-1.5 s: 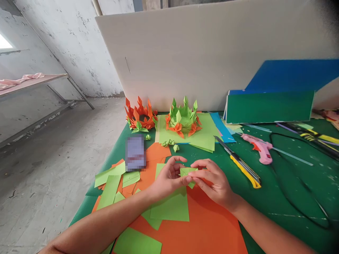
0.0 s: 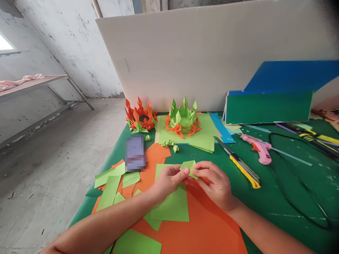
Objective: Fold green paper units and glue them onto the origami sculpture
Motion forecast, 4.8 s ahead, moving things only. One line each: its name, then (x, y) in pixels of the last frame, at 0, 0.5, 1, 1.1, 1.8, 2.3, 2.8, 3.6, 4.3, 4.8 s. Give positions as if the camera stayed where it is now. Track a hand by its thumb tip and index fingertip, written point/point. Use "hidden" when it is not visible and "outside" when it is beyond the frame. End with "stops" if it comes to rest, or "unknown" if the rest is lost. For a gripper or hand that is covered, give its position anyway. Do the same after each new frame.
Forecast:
small green origami unit: (189, 169) (184, 168) (186, 168) (186, 168) (187, 171) (191, 168) (191, 173) (188, 176) (185, 175) (188, 179)
left hand: (191, 169)/(189, 178) (186, 165)/(187, 170) (192, 171)/(194, 167) (192, 171)/(195, 167) (193, 175)/(192, 169) (193, 173)/(188, 172) (194, 175)/(185, 170) (191, 171)/(188, 169) (190, 175)/(182, 168) (193, 178)/(183, 171)
right hand: (198, 175)/(192, 176) (192, 174)/(186, 172) (192, 172)/(195, 175) (192, 172)/(195, 175) (190, 174)/(193, 170) (193, 172)/(194, 170) (194, 172)/(195, 170) (194, 176)/(191, 175) (191, 174)/(189, 169) (191, 173)/(193, 180)

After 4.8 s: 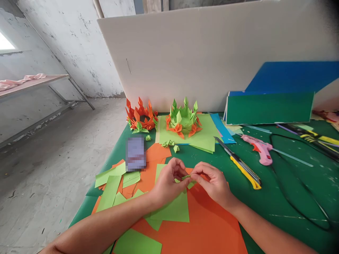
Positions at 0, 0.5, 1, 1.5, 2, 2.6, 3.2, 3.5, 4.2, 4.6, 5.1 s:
small green origami unit: (189, 179) (189, 178) (190, 179) (193, 178) (193, 180) (195, 180) (192, 174) (191, 173) (191, 175) (190, 172) (187, 166)
left hand: (194, 178)/(184, 171) (193, 174)/(187, 169) (193, 177)/(190, 172) (192, 175)/(189, 173) (192, 178)/(189, 176) (193, 179)/(190, 179) (194, 173)/(190, 172) (192, 172)/(186, 172) (195, 174)/(187, 174) (192, 171)/(186, 171) (181, 168)/(183, 170)
right hand: (192, 173)/(193, 180) (194, 175)/(191, 177) (196, 177)/(191, 178) (194, 174)/(192, 172) (193, 177)/(194, 176) (196, 176)/(199, 178) (193, 174)/(196, 175) (193, 171)/(193, 172) (193, 174)/(195, 175) (193, 171)/(193, 173) (195, 168)/(191, 176)

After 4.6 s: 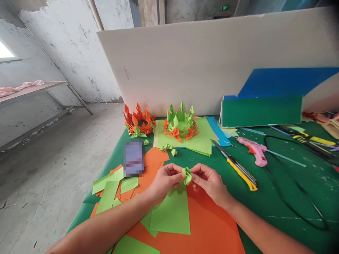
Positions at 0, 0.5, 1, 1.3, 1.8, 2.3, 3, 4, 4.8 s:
left hand: (189, 174)/(184, 175) (178, 171)/(180, 173) (181, 177)/(188, 178) (187, 177)/(187, 175) (189, 173)/(183, 175) (188, 172)/(185, 170) (188, 173)/(190, 180) (187, 171)/(190, 184) (187, 171)/(184, 172)
right hand: (190, 175)/(191, 177) (191, 171)/(189, 180) (190, 174)/(191, 177) (191, 173)/(195, 177) (194, 178)/(192, 184) (192, 177)/(191, 183) (191, 183)/(189, 189) (190, 182)/(189, 188) (192, 173)/(192, 177)

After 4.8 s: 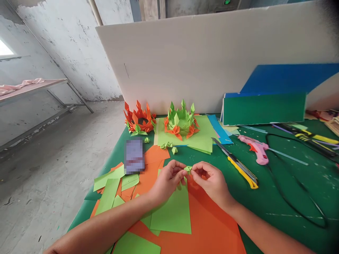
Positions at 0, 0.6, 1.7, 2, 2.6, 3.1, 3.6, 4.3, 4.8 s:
small green origami unit: (188, 169) (190, 173) (169, 151) stops
creased green paper square: (201, 145) (201, 145) (199, 145) (198, 146) (187, 171) (185, 173) (187, 174) (187, 178) (192, 172)
left hand: (187, 169)/(185, 170) (191, 171)/(188, 172) (170, 157)/(168, 146) (176, 158)/(172, 146) (181, 162)/(184, 162) (181, 163)/(183, 164) (185, 168)/(184, 181) (186, 170)/(182, 179) (187, 167)/(181, 178)
right hand: (192, 171)/(193, 175) (194, 175)/(195, 184) (204, 157)/(202, 146) (205, 162)/(199, 150) (203, 167)/(194, 157) (197, 177)/(185, 179) (192, 171)/(198, 175) (191, 174)/(194, 169) (191, 177)/(185, 169)

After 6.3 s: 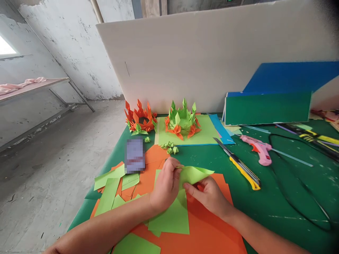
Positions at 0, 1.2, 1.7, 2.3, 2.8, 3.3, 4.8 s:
creased green paper square: (193, 175) (191, 170) (204, 159) (196, 161) (196, 162) (194, 161) (191, 173)
left hand: (177, 168)/(181, 171) (195, 181)/(186, 166) (187, 167)/(181, 164) (189, 176)/(183, 166) (187, 175)/(182, 162) (186, 173)/(186, 166) (185, 173)/(186, 173)
right hand: (184, 185)/(184, 188) (190, 177)/(184, 173) (203, 164)/(199, 162) (199, 167)/(198, 173) (198, 170)/(196, 175) (206, 164)/(210, 146) (195, 173)/(192, 168)

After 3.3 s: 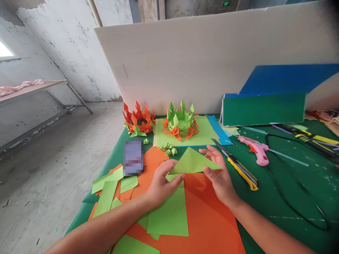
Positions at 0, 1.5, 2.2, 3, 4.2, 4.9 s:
creased green paper square: (193, 162) (190, 175) (186, 177) (188, 182) (191, 186) (184, 172)
left hand: (184, 174)/(185, 168) (183, 175)/(185, 174) (184, 178)/(186, 178) (187, 180)/(189, 182) (191, 185)/(189, 184) (184, 171)/(180, 172)
right hand: (204, 165)/(208, 147) (193, 175)/(190, 169) (193, 175)/(192, 177) (192, 179)/(193, 182) (193, 176)/(197, 182) (191, 173)/(191, 174)

